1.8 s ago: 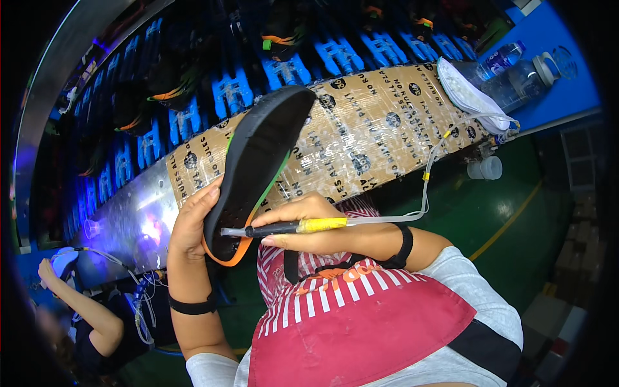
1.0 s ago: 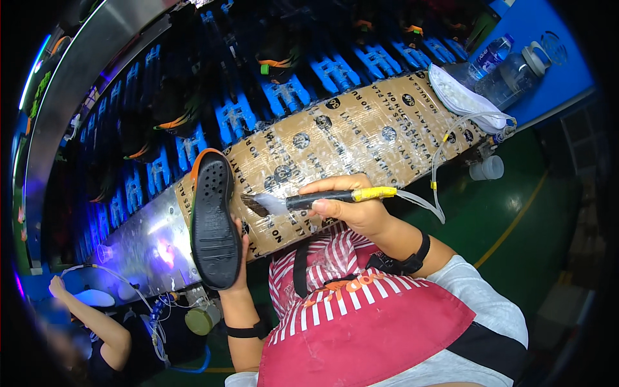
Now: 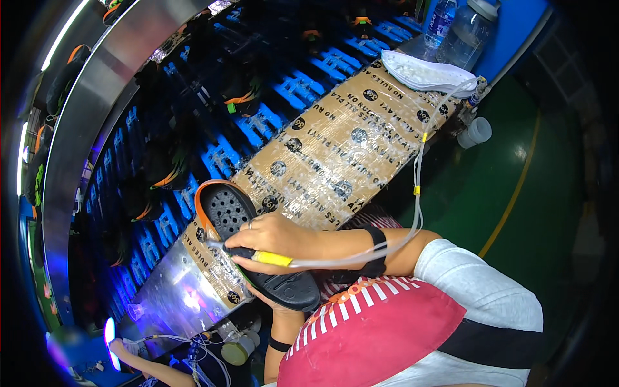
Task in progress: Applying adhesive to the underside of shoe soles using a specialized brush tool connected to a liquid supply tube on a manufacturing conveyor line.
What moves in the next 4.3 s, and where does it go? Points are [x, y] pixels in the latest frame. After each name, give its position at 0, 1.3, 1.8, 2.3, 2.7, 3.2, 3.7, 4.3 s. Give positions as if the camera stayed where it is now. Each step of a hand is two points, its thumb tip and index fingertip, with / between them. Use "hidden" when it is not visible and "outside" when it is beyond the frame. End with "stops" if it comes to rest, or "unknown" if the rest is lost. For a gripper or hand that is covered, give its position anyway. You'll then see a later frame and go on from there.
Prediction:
glue brush with black and yellow handle: [248, 253] [270, 294] [282, 305] [295, 295] [299, 294] [317, 301] [309, 292] [308, 189]
black sole with orange and green trim: hidden [208, 244] [188, 256] [180, 253] [220, 229] [260, 244] [258, 251] [269, 259]
right hand: [237, 259]/[231, 245] [261, 305]/[251, 295] [279, 314]/[260, 307] [293, 311]/[274, 306] [299, 300]/[281, 299] [320, 301]/[300, 305] [312, 293]/[294, 292] [289, 203]/[285, 192]

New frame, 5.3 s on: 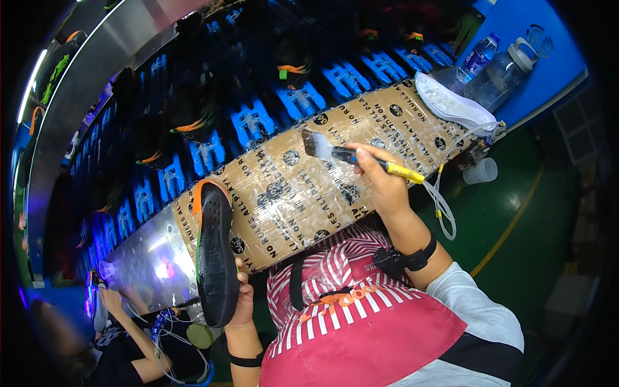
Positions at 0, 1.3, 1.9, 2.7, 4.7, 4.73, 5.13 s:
glue brush with black and yellow handle: [360, 158] [353, 132] [349, 129] [358, 134] [348, 136] [346, 135] [333, 134]
black sole with orange and green trim: [215, 252] [200, 251] [81, 258] hidden hidden hidden hidden
left hand: [211, 282]/[224, 255] [221, 295]/[166, 277] [78, 322]/[70, 303] unknown
right hand: [357, 153]/[349, 148] [360, 124]/[347, 123] [358, 121]/[345, 121] [363, 127]/[354, 128] [349, 131]/[345, 130] [348, 131]/[344, 129] [332, 131]/[327, 128]

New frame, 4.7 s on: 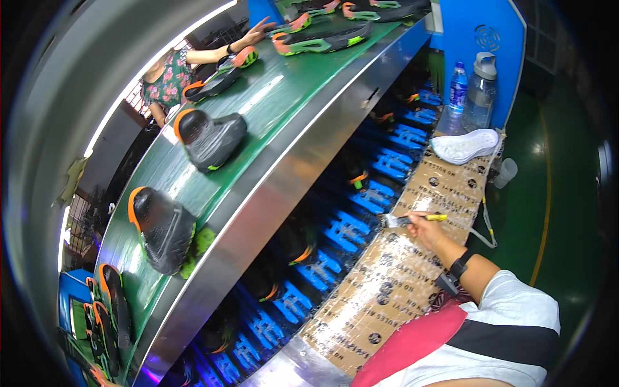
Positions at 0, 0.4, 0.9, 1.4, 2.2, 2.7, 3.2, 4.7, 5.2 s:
glue brush with black and yellow handle: [410, 220] [402, 223] [400, 227] [397, 226] [448, 224] [443, 286] [429, 324] [442, 334] [439, 329]
black sole with orange and green trim: hidden [75, 328] [316, 304] [377, 301] [396, 305] [393, 310] [385, 310] [349, 327] [342, 327]
left hand: [97, 373]/[108, 382] [115, 386]/outside [365, 376]/[358, 383] [391, 339]/[383, 336] [381, 328]/[410, 301] [389, 324]/[405, 302] [394, 330]/[404, 312] [362, 345]/[370, 313] [356, 352]/[363, 313]
right hand: [411, 216]/[406, 216] [400, 222]/[395, 222] [397, 226]/[391, 225] [393, 228]/[386, 225] [447, 225]/[436, 221] [436, 295]/[429, 287] [426, 323]/[417, 319] [441, 345]/[427, 343] [436, 340]/[425, 335]

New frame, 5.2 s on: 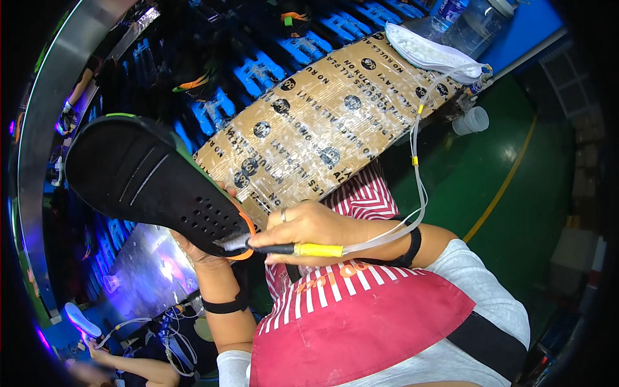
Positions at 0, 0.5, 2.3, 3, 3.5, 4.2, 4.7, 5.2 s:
glue brush with black and yellow handle: [280, 249] [295, 267] [325, 175] [277, 169] [248, 199] [237, 250] [251, 264] [264, 256]
black sole with orange and green trim: [160, 186] [215, 157] [195, 211] [241, 209] [241, 206] [231, 199] [211, 194] [183, 193]
left hand: [165, 226]/[199, 179] [189, 205]/[212, 180] [179, 231]/[183, 201] [217, 242]/[254, 202] [223, 242]/[256, 206] [219, 238]/[248, 202] [206, 235]/[231, 193] [179, 229]/[202, 181]
right hand: [272, 262]/[254, 245] [288, 276]/[268, 268] [319, 189]/[307, 172] [253, 176]/[250, 157] [235, 208]/[233, 188] [243, 252]/[229, 235] [245, 278]/[235, 263] [255, 270]/[238, 251]

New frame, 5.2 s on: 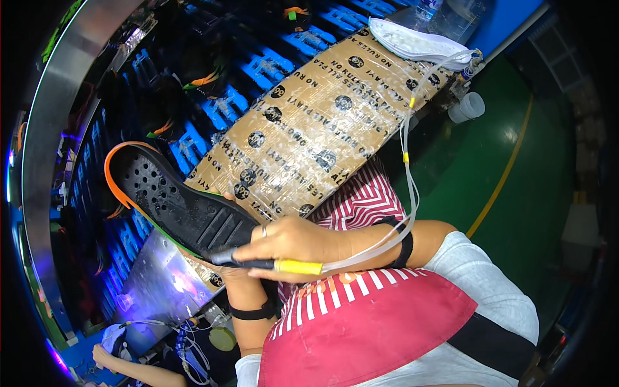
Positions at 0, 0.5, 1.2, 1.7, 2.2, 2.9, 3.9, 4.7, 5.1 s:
glue brush with black and yellow handle: [263, 263] [287, 274] [297, 271] [292, 269] [297, 266] [291, 266] [298, 175] [295, 167] [308, 149]
black sole with orange and green trim: [184, 208] [170, 210] [215, 183] [243, 205] [229, 197] [216, 176] [236, 210] [183, 269] [170, 270]
left hand: [183, 242]/[201, 195] [159, 259]/[170, 204] [171, 224]/[194, 192] [200, 207]/[220, 197] [186, 208]/[210, 193] [173, 204]/[199, 180] [192, 261]/[210, 229] [184, 315]/[181, 314] outside
right hand: [256, 277]/[238, 260] [281, 287]/[257, 278] [293, 273]/[275, 275] [294, 268]/[275, 268] [294, 266]/[277, 265] [288, 275]/[266, 269] [289, 185]/[281, 169] [289, 175]/[280, 163] [304, 149]/[297, 139]

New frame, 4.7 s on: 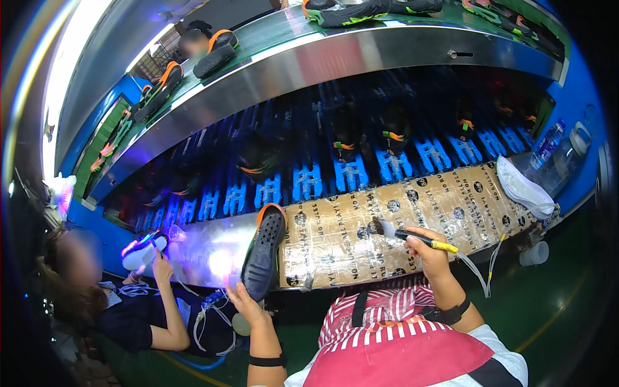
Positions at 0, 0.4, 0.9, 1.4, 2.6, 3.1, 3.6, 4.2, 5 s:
glue brush with black and yellow handle: [414, 237] [429, 230] [451, 211] [451, 221] [446, 223] [442, 220] [448, 224] stops
left hand: [237, 283]/[229, 280] [332, 371]/[346, 345] [323, 344]/[328, 342] [330, 271]/[332, 262] [328, 271]/[329, 263] [329, 272]/[332, 265] [328, 277]/[335, 267] [336, 277]/[342, 267] [258, 231]/[268, 214]
right hand: [409, 239]/[405, 229] [427, 228]/[424, 220] [457, 206]/[447, 204] [461, 216]/[452, 215] [452, 218]/[442, 214] [449, 217]/[441, 215] [456, 218]/[446, 217] [462, 219]/[452, 217] [461, 216]/[452, 214]

